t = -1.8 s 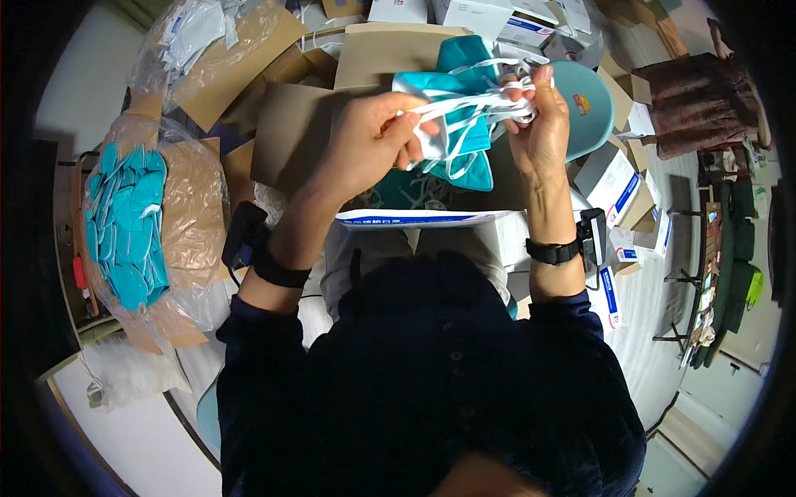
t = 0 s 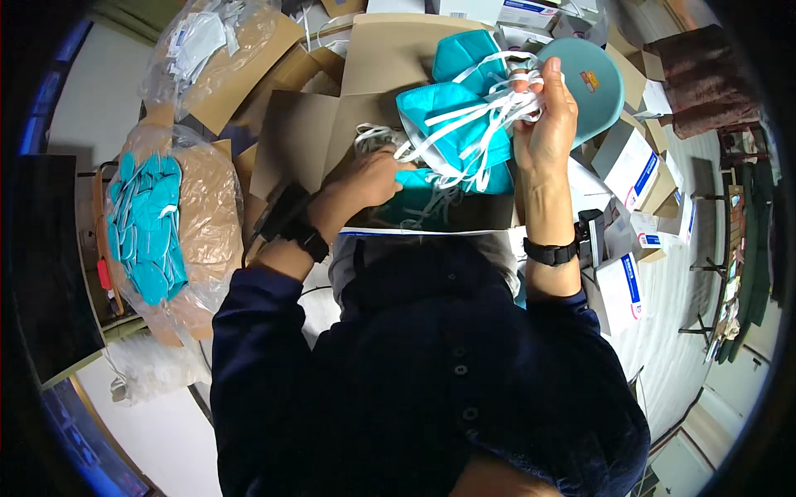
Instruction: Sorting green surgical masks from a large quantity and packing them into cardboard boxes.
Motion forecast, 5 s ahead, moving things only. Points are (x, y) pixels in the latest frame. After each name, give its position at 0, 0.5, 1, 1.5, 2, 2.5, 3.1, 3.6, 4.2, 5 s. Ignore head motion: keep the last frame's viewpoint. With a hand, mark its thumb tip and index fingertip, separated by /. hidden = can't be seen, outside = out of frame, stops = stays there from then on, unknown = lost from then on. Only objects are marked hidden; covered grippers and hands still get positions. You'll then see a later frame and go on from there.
bunch of teal masks with white straps: (463, 122) (460, 118) (465, 149) (442, 167) (439, 161) (443, 159) (459, 154) (446, 157) (455, 162) (486, 113)
teal folded mask: (410, 189) (393, 140) (381, 96) (375, 73) (443, 44) (449, 32) (470, 35) (249, 88) (337, 62) (443, 52)
left hand: (396, 187)/(411, 168) (381, 134)/(378, 120) (332, 84)/(324, 76) (322, 56)/(318, 44) (401, 87)/(395, 73) (441, 108)/(430, 94) (270, 101)/(289, 96) (353, 69)/(364, 97) (458, 115)/(444, 144) (414, 150)/(400, 178)
right hand: (561, 61)/(539, 85) (561, 66)/(536, 86) (483, 85)/(491, 81) (443, 120)/(449, 99) (472, 62)/(463, 81) (482, 59)/(474, 86) (501, 57)/(489, 80) (458, 109)/(463, 74) (487, 89)/(474, 92) (574, 81)/(575, 71)

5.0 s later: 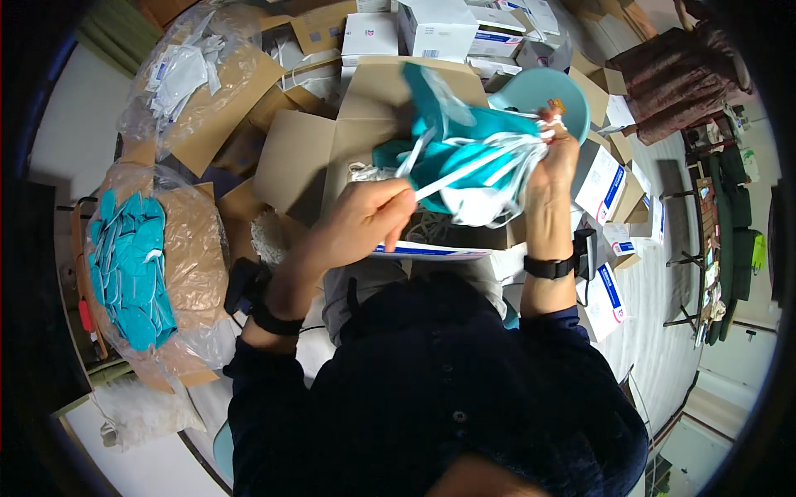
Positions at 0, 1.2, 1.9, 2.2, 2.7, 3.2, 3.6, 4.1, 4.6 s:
bunch of teal masks with white straps: (473, 159) (486, 160) (440, 194) (445, 203) (447, 199) (448, 196) (439, 194) (433, 221) (436, 207)
teal folded mask: hidden hidden (416, 117) (441, 98) (455, 92) (454, 97) (371, 119) (367, 131) (379, 130)
left hand: (412, 199)/(400, 225) (389, 154)/(395, 154) (384, 104)/(415, 85) (407, 86)/(393, 67) (429, 137)/(420, 129) (327, 120)/(337, 126) (326, 91)/(340, 119) (434, 173)/(425, 187) (435, 159)/(425, 181)
right hand: (548, 120)/(549, 110) (561, 131)/(556, 131) (458, 143)/(453, 131) (477, 130)/(482, 152) (490, 120)/(490, 138) (485, 122)/(489, 137) (442, 149)/(442, 160) (417, 201)/(409, 156) (452, 154)/(452, 151)

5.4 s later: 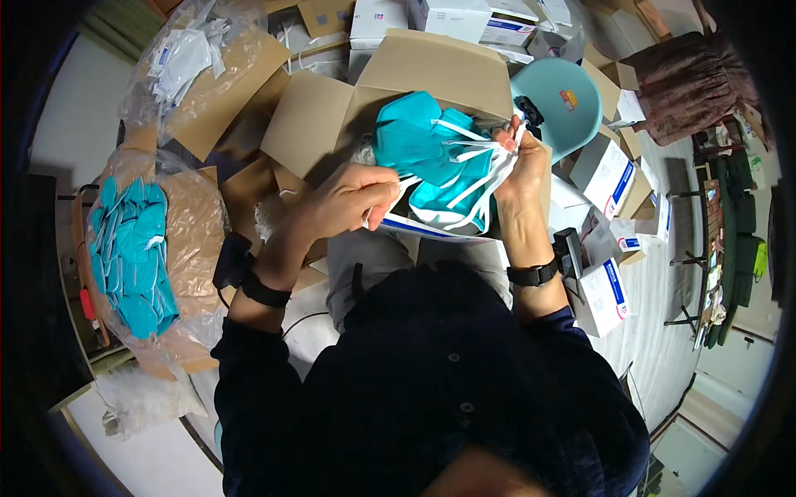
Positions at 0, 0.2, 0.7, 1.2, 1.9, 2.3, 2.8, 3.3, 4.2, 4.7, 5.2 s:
bunch of teal masks with white straps: (445, 168) (460, 157) (444, 186) (410, 212) (417, 208) stops
open cardboard box with blue label: (425, 155) (459, 150) (460, 156) (392, 175) (386, 171) stops
teal folded mask: hidden hidden hidden hidden (377, 152) (387, 90) (356, 108) (380, 121) (362, 114) (402, 128) (366, 105)
left hand: (388, 189)/(373, 214) (351, 172)/(341, 199) (429, 100)/(419, 104) (362, 173)/(351, 165) (367, 157)/(352, 141) (370, 123)/(360, 101) (384, 128)/(375, 125) (368, 139)/(368, 137) (369, 138)/(378, 144) (411, 161)/(406, 163) (356, 135)/(377, 132)
right hand: (523, 125)/(521, 117) (536, 121)/(530, 119) (494, 161)/(486, 163) (444, 195)/(439, 191) (443, 168)/(452, 140) (426, 98)/(434, 110) (406, 123)/(411, 127) (466, 102)/(465, 93) (398, 152)/(403, 154) (450, 97)/(446, 95) (413, 133)/(401, 129)

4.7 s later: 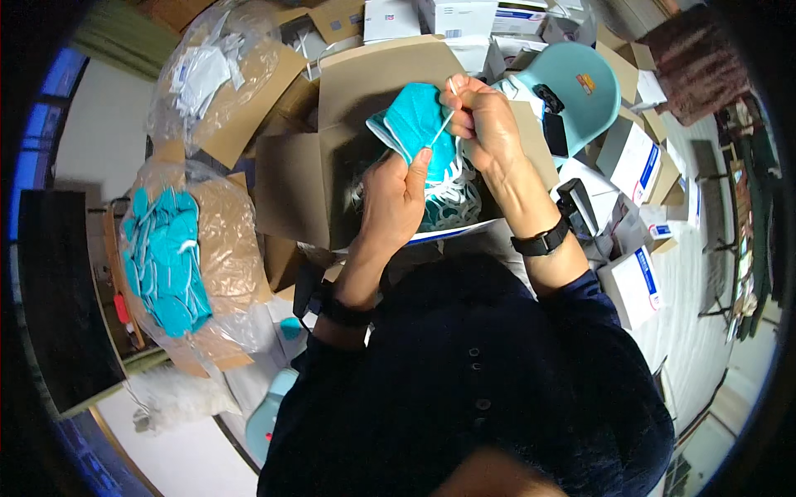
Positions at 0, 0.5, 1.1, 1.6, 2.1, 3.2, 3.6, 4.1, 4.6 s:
teal folded mask: (412, 122) (374, 103) (406, 130) (435, 134) (396, 125) (387, 164) (439, 195) (279, 137) (151, 235)
left hand: (422, 153)/(420, 156) (367, 132)/(389, 128) (416, 155)/(392, 126) (414, 160)/(409, 156) (397, 151)/(383, 154) (380, 173)/(379, 155) (412, 180)/(411, 176) (252, 165)/(250, 154) (140, 259)/(151, 259)
right hand: (457, 88)/(452, 86) (420, 126)/(410, 123) (417, 136)/(417, 147) (470, 81)/(466, 88) (402, 149)/(409, 146) (418, 162)/(426, 164) (429, 118)/(428, 132) (420, 119)/(420, 129) (438, 153)/(442, 153)

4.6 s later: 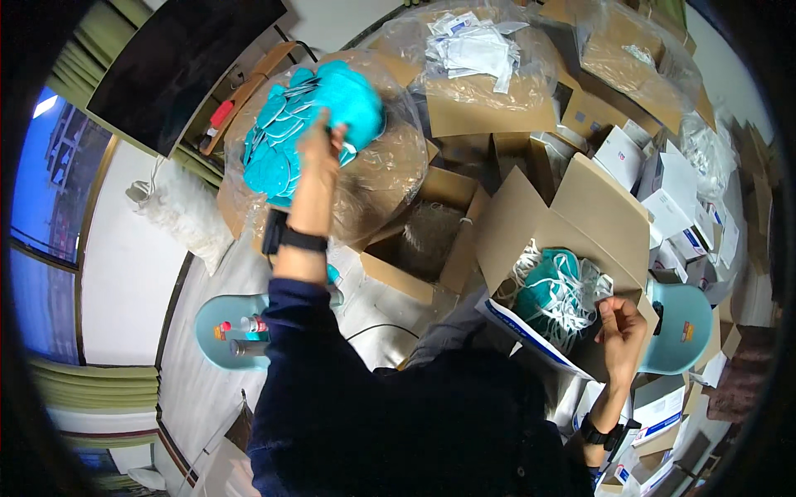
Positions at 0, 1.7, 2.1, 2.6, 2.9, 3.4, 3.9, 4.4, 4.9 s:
teal folded mask: hidden (616, 262) (626, 238) (594, 251) (569, 268) (592, 253) (609, 263) (628, 300) (623, 305)
left hand: (315, 108)/(322, 120) (613, 266)/(629, 231) (613, 267)/(615, 258) (600, 285)/(602, 273) (564, 285)/(555, 273) (579, 251)/(583, 258) (600, 282)/(596, 283) (605, 256)/(588, 262) (623, 282)/(642, 241)
right hand: (602, 304)/(603, 306) (623, 281)/(627, 270) (621, 280)/(614, 274) (634, 264)/(627, 268) (653, 252)/(641, 262) (647, 281)/(662, 262) (627, 284)/(615, 284) (630, 296)/(622, 302) (629, 308)/(621, 306)

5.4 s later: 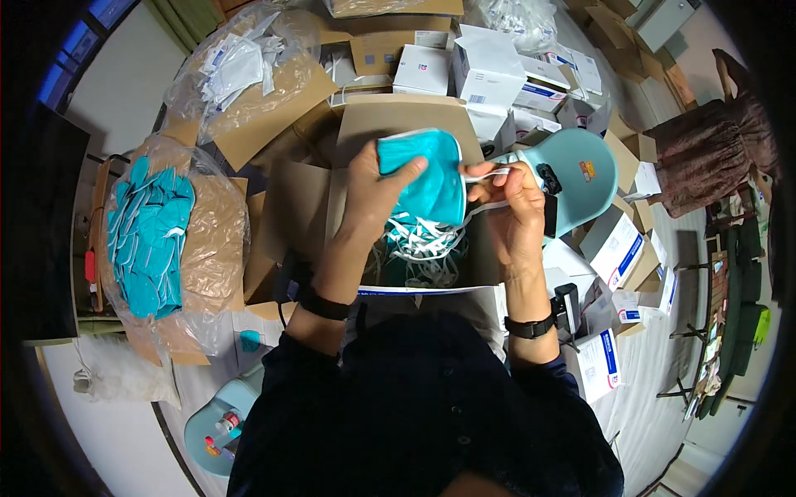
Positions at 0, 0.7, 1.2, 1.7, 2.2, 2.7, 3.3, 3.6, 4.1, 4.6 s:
teal folded mask: (423, 176) (415, 200) (349, 154) (336, 254) (372, 287) (374, 299) (358, 287) (376, 291) (352, 282) (383, 283)
teal folded mask: hidden hidden hidden (388, 208) (414, 176) (413, 200) (382, 177) (402, 187) (438, 191) (434, 167)
left hand: (421, 161)/(411, 141) (406, 178)/(405, 167) (322, 131)/(321, 123) (345, 176)/(347, 186) (399, 205)/(396, 219) (407, 224)/(391, 236) (376, 203)/(379, 204) (399, 210)/(393, 210) (389, 199)/(389, 202) (410, 198)/(408, 199)
right hand: (510, 168)/(495, 178) (490, 170)/(476, 185) (411, 244)/(422, 249) (408, 201)/(410, 193) (410, 224)/(418, 217) (451, 188)/(460, 189) (430, 213)/(440, 194) (420, 228)/(423, 222) (453, 195)/(458, 167) (427, 190)/(442, 189)

